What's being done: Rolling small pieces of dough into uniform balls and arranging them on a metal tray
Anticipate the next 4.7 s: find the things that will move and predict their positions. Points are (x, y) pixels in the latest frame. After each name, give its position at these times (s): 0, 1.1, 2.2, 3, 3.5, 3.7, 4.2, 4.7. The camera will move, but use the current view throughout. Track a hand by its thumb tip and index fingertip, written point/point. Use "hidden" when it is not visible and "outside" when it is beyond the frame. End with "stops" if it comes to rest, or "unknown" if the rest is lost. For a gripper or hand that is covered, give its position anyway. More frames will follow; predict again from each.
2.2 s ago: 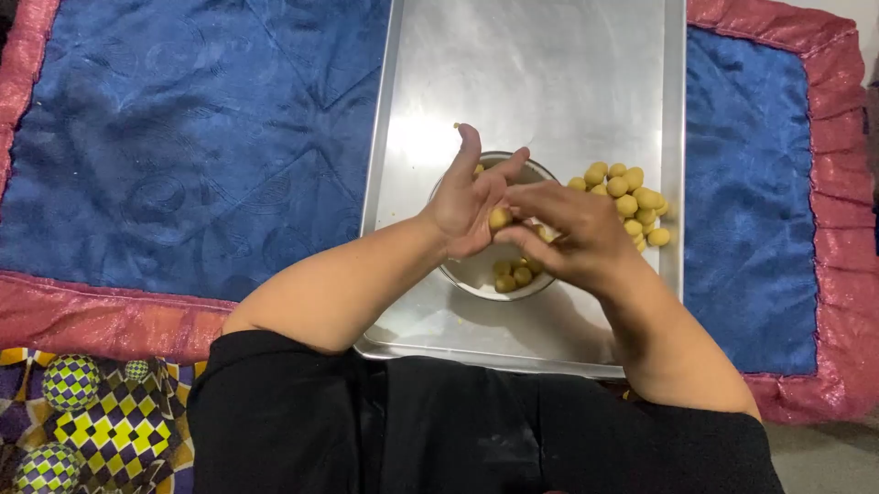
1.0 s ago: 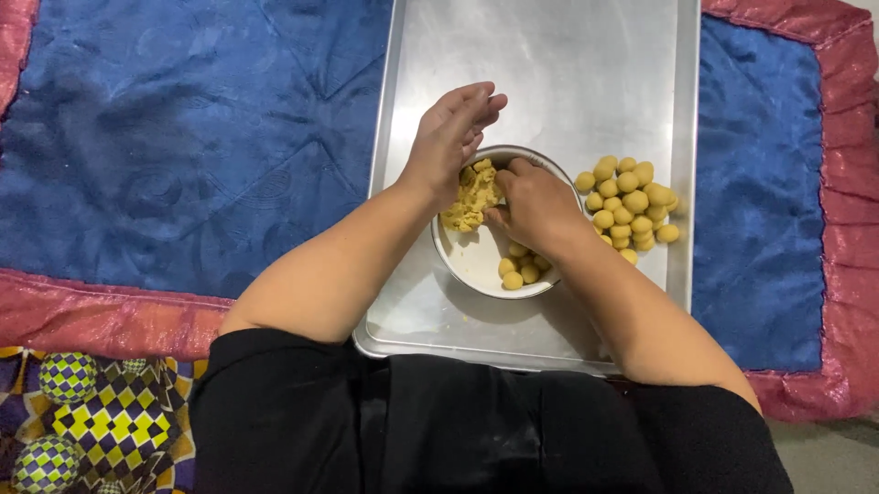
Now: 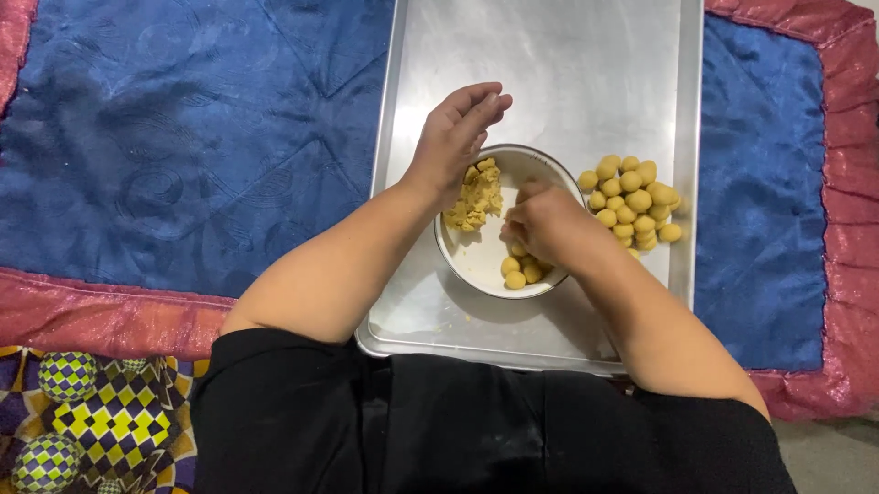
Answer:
round yellow dough piece: hidden (521, 186) (476, 159) hidden hidden hidden hidden hidden
left hand: (494, 102)/(502, 89) (499, 122)/(535, 145) (428, 78)/(513, 85) (458, 139)/(547, 166) (453, 116)/(542, 134) (478, 151)/(534, 141) (471, 130)/(538, 140) (446, 122)/(549, 127)
right hand: (509, 228)/(511, 225) (521, 198)/(519, 170) (526, 223)/(507, 211) (449, 302)/(477, 212) (486, 218)/(527, 144) (447, 293)/(504, 160) (446, 288)/(485, 174) (461, 266)/(486, 163)

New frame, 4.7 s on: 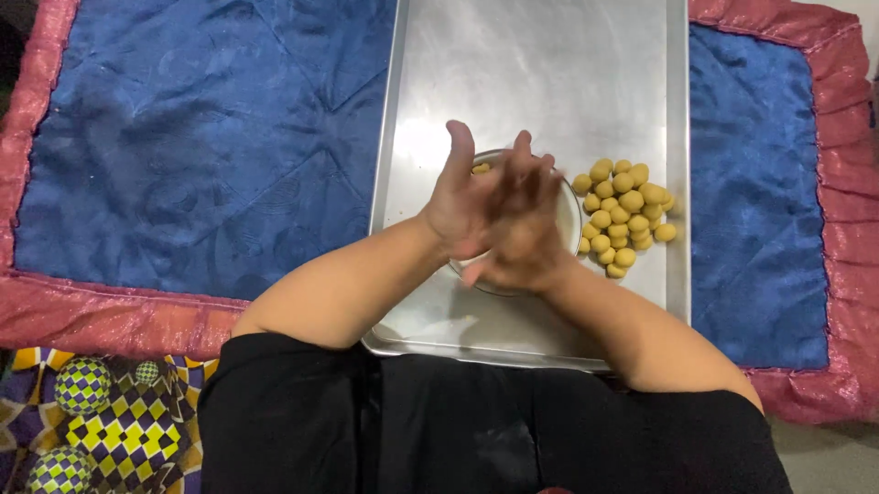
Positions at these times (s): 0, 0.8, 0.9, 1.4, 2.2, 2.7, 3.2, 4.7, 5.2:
left hand: (438, 135)/(537, 136) (459, 144)/(533, 156) (449, 139)/(544, 148) (452, 141)/(549, 151) (450, 128)/(529, 141) (452, 136)/(534, 163) (467, 148)/(543, 157) (464, 138)/(563, 142) (459, 138)/(562, 157)
right hand: (457, 273)/(477, 173) (445, 305)/(463, 194) (461, 275)/(491, 172) (487, 224)/(536, 131) (444, 295)/(460, 179) (456, 272)/(488, 173) (467, 260)/(499, 153) (482, 234)/(552, 124) (495, 224)/(558, 114)

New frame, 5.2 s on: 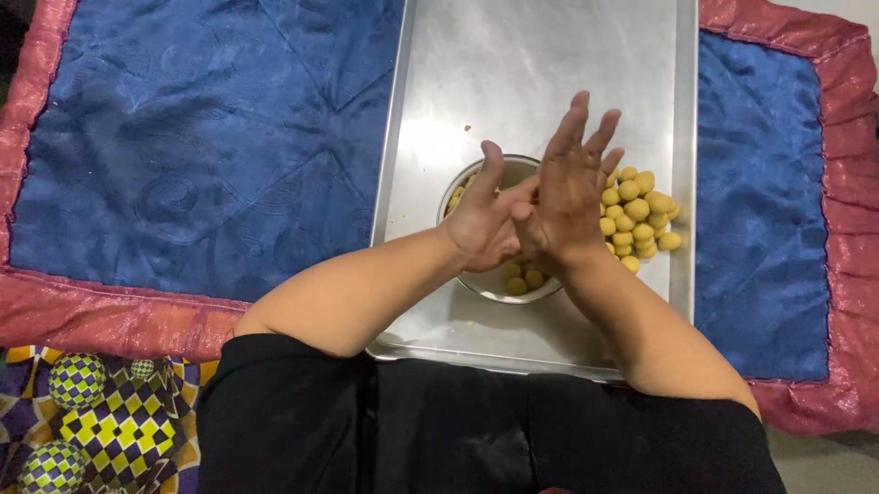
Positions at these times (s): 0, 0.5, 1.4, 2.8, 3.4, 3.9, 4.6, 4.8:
round yellow dough piece: hidden (503, 230) hidden hidden hidden (512, 219) (533, 259) (532, 262)
left hand: (465, 140)/(568, 160) (454, 127)/(557, 149) (491, 150)/(579, 152) (469, 144)/(566, 157) (481, 149)/(557, 176) (452, 123)/(540, 143) (437, 91)/(477, 90) (445, 99)/(473, 96)
right hand: (499, 226)/(565, 116) (497, 195)/(542, 120) (490, 247)/(563, 123) (490, 242)/(553, 128) (462, 235)/(518, 136) (539, 219)/(541, 155) (528, 266)/(533, 253) (512, 225)/(505, 192)

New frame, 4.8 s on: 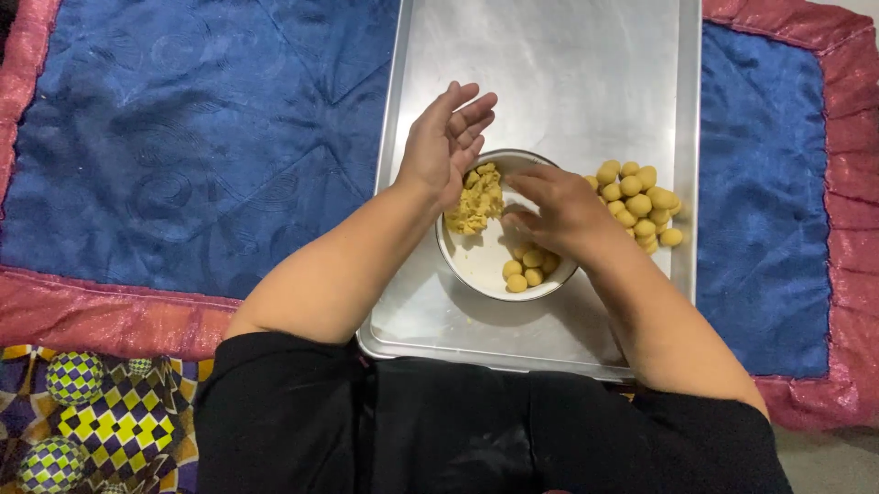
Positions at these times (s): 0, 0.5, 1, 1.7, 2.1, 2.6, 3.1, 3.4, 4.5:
left hand: (449, 90)/(477, 88) (463, 95)/(484, 91) (466, 96)/(486, 93) stops
right hand: (514, 220)/(508, 187) (501, 217)/(505, 203) (504, 217)/(499, 193) (505, 210)/(515, 198) (499, 210)/(504, 201) (514, 216)/(519, 214) (526, 215)/(519, 211) (528, 221)/(512, 195) (522, 217)/(515, 207)

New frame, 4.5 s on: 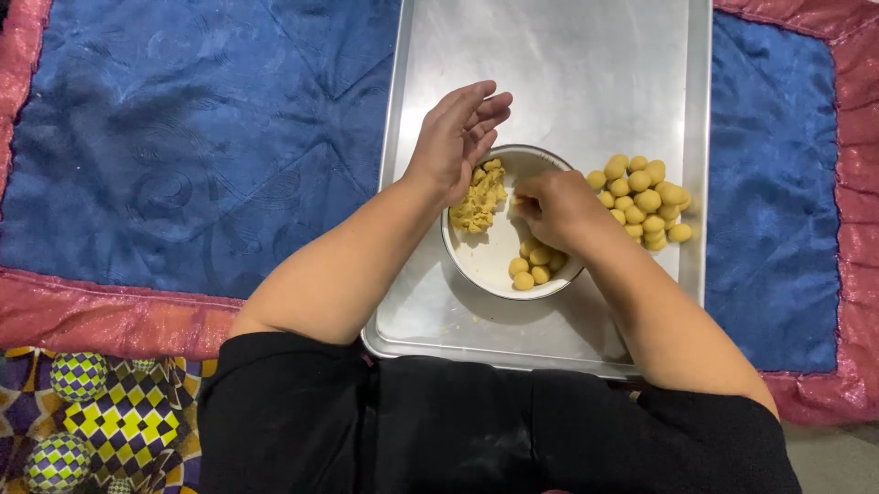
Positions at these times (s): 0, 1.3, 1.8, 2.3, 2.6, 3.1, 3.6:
left hand: (475, 89)/(494, 86) (482, 90)/(499, 84) (507, 103)/(524, 96) (519, 138)/(559, 159) (506, 127)/(576, 155) (496, 130)/(587, 155) (494, 152)/(573, 129)
right hand: (527, 211)/(520, 201) (533, 213)/(532, 213) (526, 224)/(518, 214) (523, 209)/(517, 197) (529, 197)/(530, 174) (486, 210)/(567, 98) (478, 244)/(551, 139)

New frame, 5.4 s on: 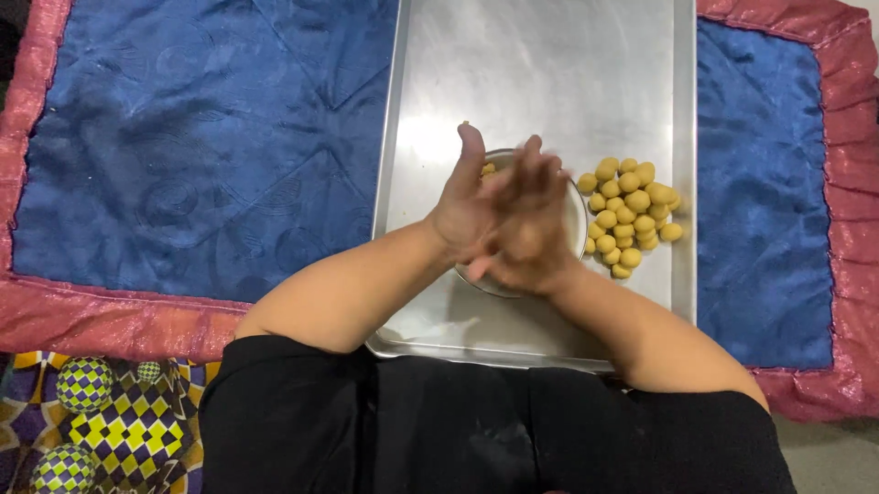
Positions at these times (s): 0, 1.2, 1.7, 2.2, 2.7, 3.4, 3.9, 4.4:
left hand: (448, 131)/(534, 161) (467, 136)/(519, 152) (458, 130)/(558, 150) (460, 132)/(566, 147) (481, 144)/(576, 150) (457, 137)/(539, 155) (456, 129)/(541, 147) (442, 136)/(532, 142)
right hand: (466, 280)/(479, 200) (452, 289)/(480, 168) (501, 246)/(537, 119) (472, 225)/(535, 124) (502, 231)/(571, 110) (450, 300)/(470, 194) (453, 288)/(475, 185) (467, 257)/(495, 158)

